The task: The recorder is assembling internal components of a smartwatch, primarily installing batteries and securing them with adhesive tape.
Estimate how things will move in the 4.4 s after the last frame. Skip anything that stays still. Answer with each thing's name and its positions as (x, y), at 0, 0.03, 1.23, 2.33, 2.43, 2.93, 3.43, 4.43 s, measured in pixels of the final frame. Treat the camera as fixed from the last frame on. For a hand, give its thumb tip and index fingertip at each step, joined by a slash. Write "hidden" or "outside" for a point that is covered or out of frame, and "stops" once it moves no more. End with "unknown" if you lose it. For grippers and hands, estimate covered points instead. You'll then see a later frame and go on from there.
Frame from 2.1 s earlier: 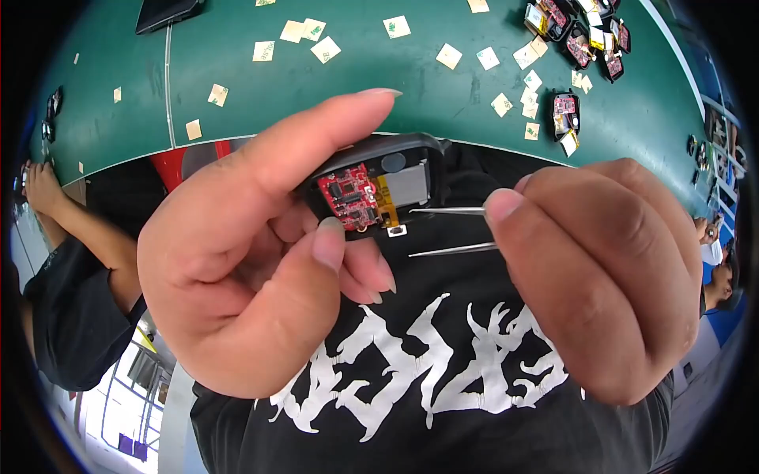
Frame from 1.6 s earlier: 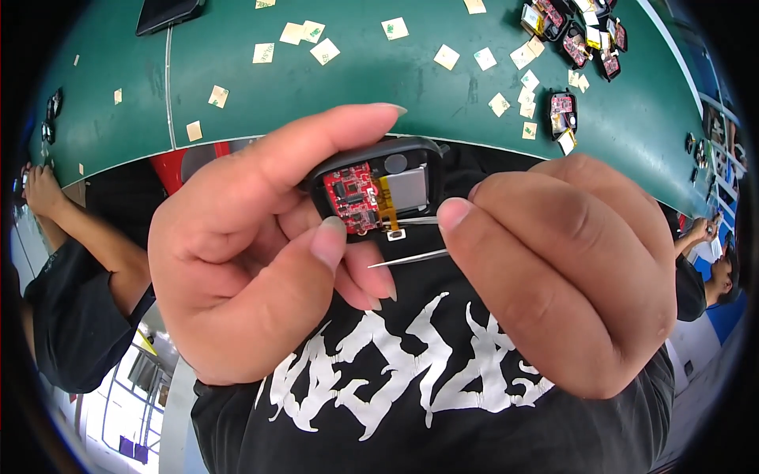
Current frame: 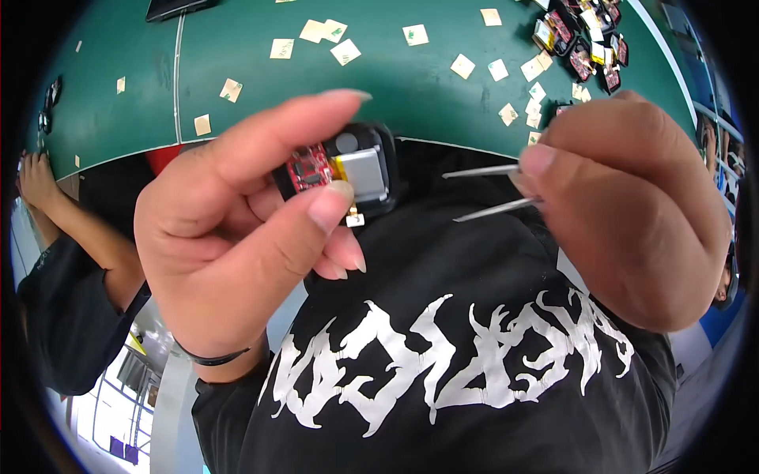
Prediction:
metal tweezers: (510, 190) (519, 195) (284, 240) (562, 136) (558, 134) (557, 119) (555, 101) (536, 98)
black smartwatch case with battery: (338, 174) (348, 176) (238, 217) (88, 95) stops
black smartwatch case with battery: (562, 110) (562, 110) hidden (565, 127) (559, 120) (533, 74) (522, 82) (512, 76)
tan square tape backing: hidden hidden hidden hidden hidden (534, 83) (521, 89) (513, 75)
left hand: (325, 191)/(322, 86) (322, 192)/(317, 92) (197, 243)/(194, 155) (376, 86)/(381, 37) (489, 118)/(489, 55) (518, 77)/(508, 38) (511, 94)/(510, 53) (502, 87)/(488, 57)
right hand: (541, 178)/(526, 147) (542, 176)/(523, 150) (314, 226)/(279, 185) (552, 142)/(569, 101) (549, 132)/(561, 92) (600, 104)/(598, 79) (554, 114)/(567, 104) (532, 113)/(550, 116)

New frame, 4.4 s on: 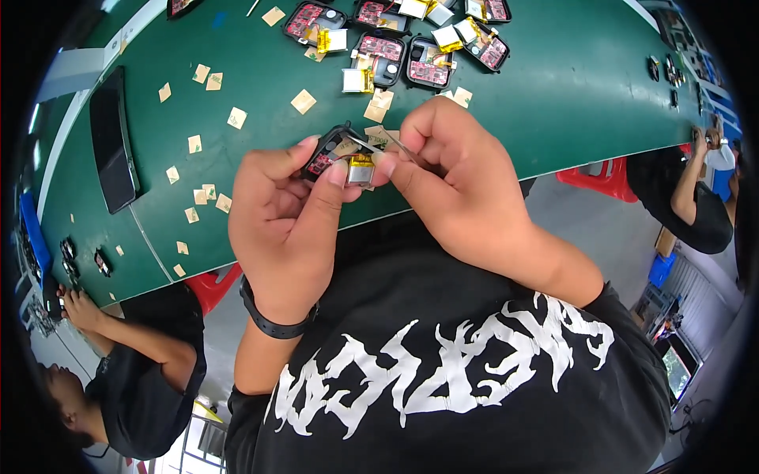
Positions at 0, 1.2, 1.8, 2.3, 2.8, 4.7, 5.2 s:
metal tweezers: (389, 147) (402, 173) (419, 166) (401, 139) (422, 127) (259, 347) (259, 386)
black smartwatch case with battery: (338, 155) (336, 149) (343, 151) (336, 145) (344, 156) (149, 306) (154, 327)
tan square tape backing: (346, 148) hidden (390, 164) (390, 123) (389, 75) hidden hidden
left hand: (337, 171)/(314, 148) (333, 166)/(315, 144) (343, 163)/(340, 128) (339, 166)/(334, 122) (337, 178)/(346, 132) (147, 335)/(133, 268) (156, 351)/(125, 285)
right hand: (391, 165)/(414, 156) (387, 188)/(379, 150) (403, 174)/(395, 153) (363, 160)/(363, 152) (354, 155)/(365, 132) (265, 312)/(195, 326) (253, 312)/(191, 327)

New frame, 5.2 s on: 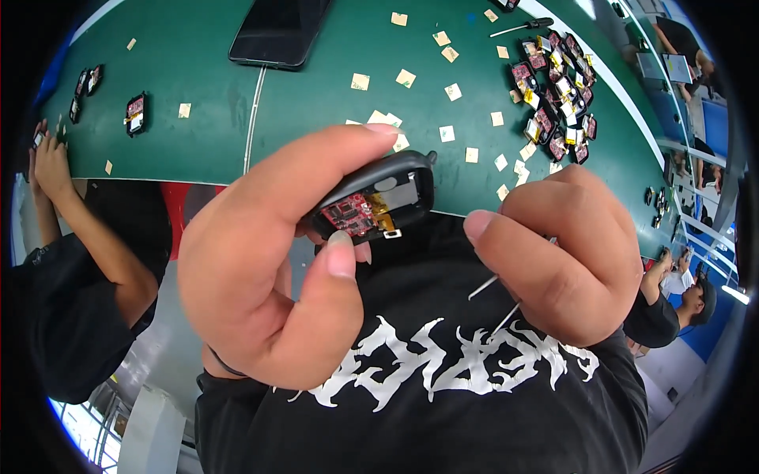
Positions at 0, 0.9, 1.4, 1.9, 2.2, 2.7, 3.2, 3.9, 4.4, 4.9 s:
metal tweezers: (503, 296) (484, 203) (475, 172) (496, 162) (474, 165) (445, 175) (445, 185) (447, 171) (442, 172) (452, 148)
black smartwatch case with battery: (374, 199) (159, 115) stops
black smartwatch case with battery: (540, 124) (543, 117) (467, 141) (415, 145) (407, 149) (405, 159) (382, 153) (380, 164) (378, 167) (387, 179)
tan square tape backing: hidden hidden hidden (430, 143) (428, 149) (425, 159) (422, 169) (411, 140) (403, 145) (421, 100)
left hand: (346, 234)/(340, 124) (189, 111)/(174, 109) (430, 142)/(433, 107) (415, 165)/(411, 114) (404, 167)/(406, 124) (388, 172)/(393, 148) (378, 171)/(370, 134) (376, 176)/(364, 150) (379, 183)/(370, 158) (372, 192)/(369, 155)
right hand: (495, 234)/(489, 214) (536, 113)/(544, 85) (496, 171)/(497, 150) (494, 176)/(503, 149) (475, 181)/(491, 161) (441, 192)/(450, 158) (437, 200)/(459, 159) (410, 190)/(424, 186) (408, 183)/(411, 175) (403, 174)/(415, 164)

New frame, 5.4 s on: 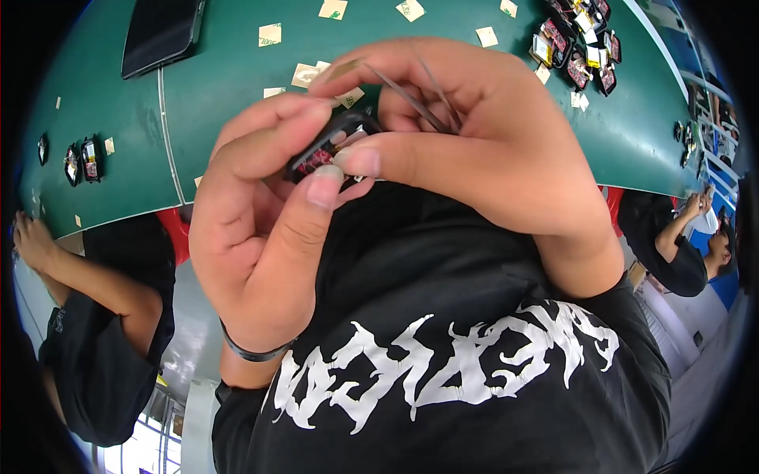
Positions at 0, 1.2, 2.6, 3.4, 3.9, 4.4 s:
metal tweezers: (429, 101) (457, 119) (449, 112) hidden hidden (451, 109)
black smartwatch case with battery: (334, 148) (361, 166) (136, 180) (94, 159) stops
black smartwatch case with battery: (550, 43) (550, 43) (550, 43) outside (355, 88) (381, 109)
tan square tape backing: (344, 69) (394, 58) (379, 73) (441, 18) hidden hidden
tan square tape backing: hidden hidden hidden outside (364, 76) (404, 67)
left hand: (318, 178)/(307, 110) (362, 186)/(357, 125) (143, 205)/(126, 145) (347, 64)/(334, 7) (353, 76)/(348, 6) (397, 113)/(399, 69)
right hand: (369, 153)/(365, 120) (396, 191)/(392, 155) (408, 147)/(415, 119) (477, 29)/(487, 20) (506, 112)/(502, 124) (446, 140)/(460, 132)

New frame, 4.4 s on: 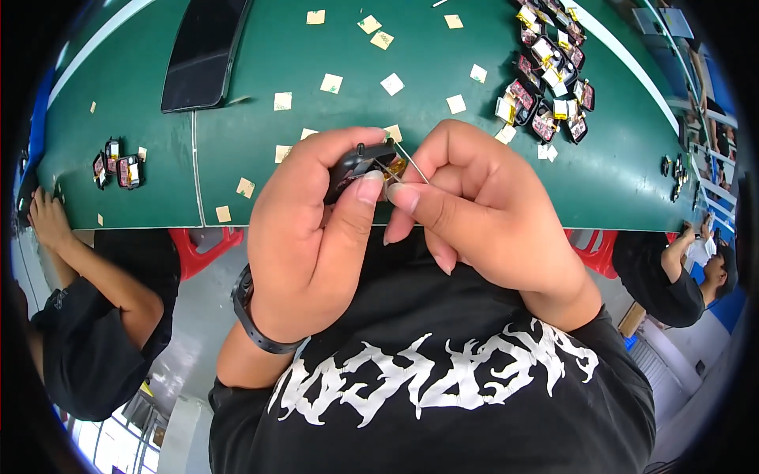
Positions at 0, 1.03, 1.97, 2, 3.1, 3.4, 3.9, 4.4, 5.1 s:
metal tweezers: (409, 172) (452, 176) (429, 191) (426, 192) (445, 161) (410, 199) (414, 244) (405, 259) (473, 213)
black smartwatch case with battery: (359, 169) (352, 168) (364, 173) (364, 172) (374, 193) (370, 193) (372, 208) (369, 208) (348, 202)
tan square tape backing: (373, 140) (428, 128) (396, 194) (392, 194) (409, 137) (375, 203) (385, 256) (378, 269) (445, 231)
left hand: (364, 177)/(370, 142) (346, 182)/(363, 140) (366, 189)/(381, 147) (367, 190)/(379, 146) (372, 207)/(381, 149) (370, 210)/(384, 155) (368, 221)/(394, 171) (361, 213)/(390, 172) (361, 208)/(382, 177)
right hand: (402, 197)/(416, 189) (398, 219)/(400, 160) (413, 182)/(400, 167) (413, 183)/(399, 169) (410, 194)/(410, 167) (424, 193)/(405, 180) (434, 205)/(410, 193) (416, 219)/(408, 213) (431, 208)/(407, 177)

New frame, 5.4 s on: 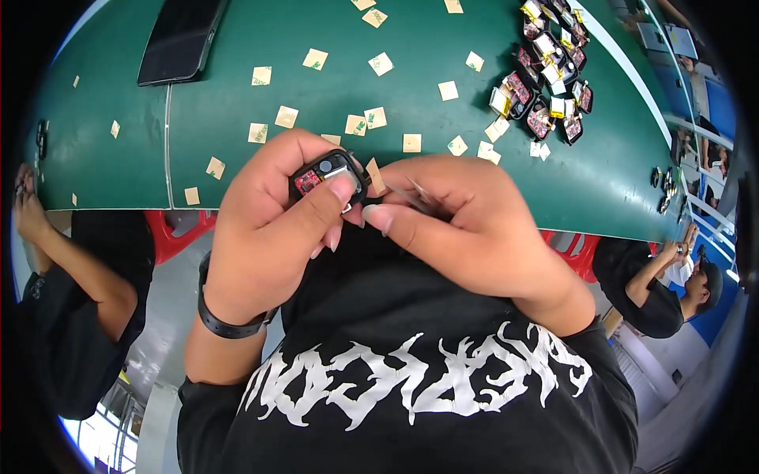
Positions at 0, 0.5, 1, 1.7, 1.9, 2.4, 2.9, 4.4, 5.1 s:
metal tweezers: (421, 201) (444, 189) (453, 244) (475, 155) (539, 129) hidden hidden (484, 205) (486, 198)
black smartwatch case with battery: (328, 180) (350, 210) (344, 245) (167, 157) (110, 150) (102, 135) stops
black smartwatch case with battery: (514, 95) (514, 95) (514, 95) (514, 95) (523, 103) (501, 113) (430, 154) (386, 151) (405, 171)
tan square tape backing: (376, 177) (429, 138) (442, 193) (449, 141) hidden hidden hidden hidden hidden
tan square tape backing: hidden hidden hidden hidden hidden hidden (439, 162) (453, 169) (490, 201)
left hand: (345, 176)/(348, 170) (350, 242)/(352, 158) (332, 269)/(331, 195) (145, 170)/(157, 135) (95, 160)/(94, 149) (275, 126)/(289, 85) (422, 154)/(429, 112) (363, 156)/(364, 125) (398, 182)/(379, 151)
right hand: (383, 217)/(376, 202) (385, 216)/(397, 219) (384, 288)/(385, 250) (443, 180)/(453, 153) (511, 131)/(527, 104) (495, 162)/(497, 128) (526, 186)/(535, 182) (445, 210)/(481, 189) (444, 196)/(461, 192)

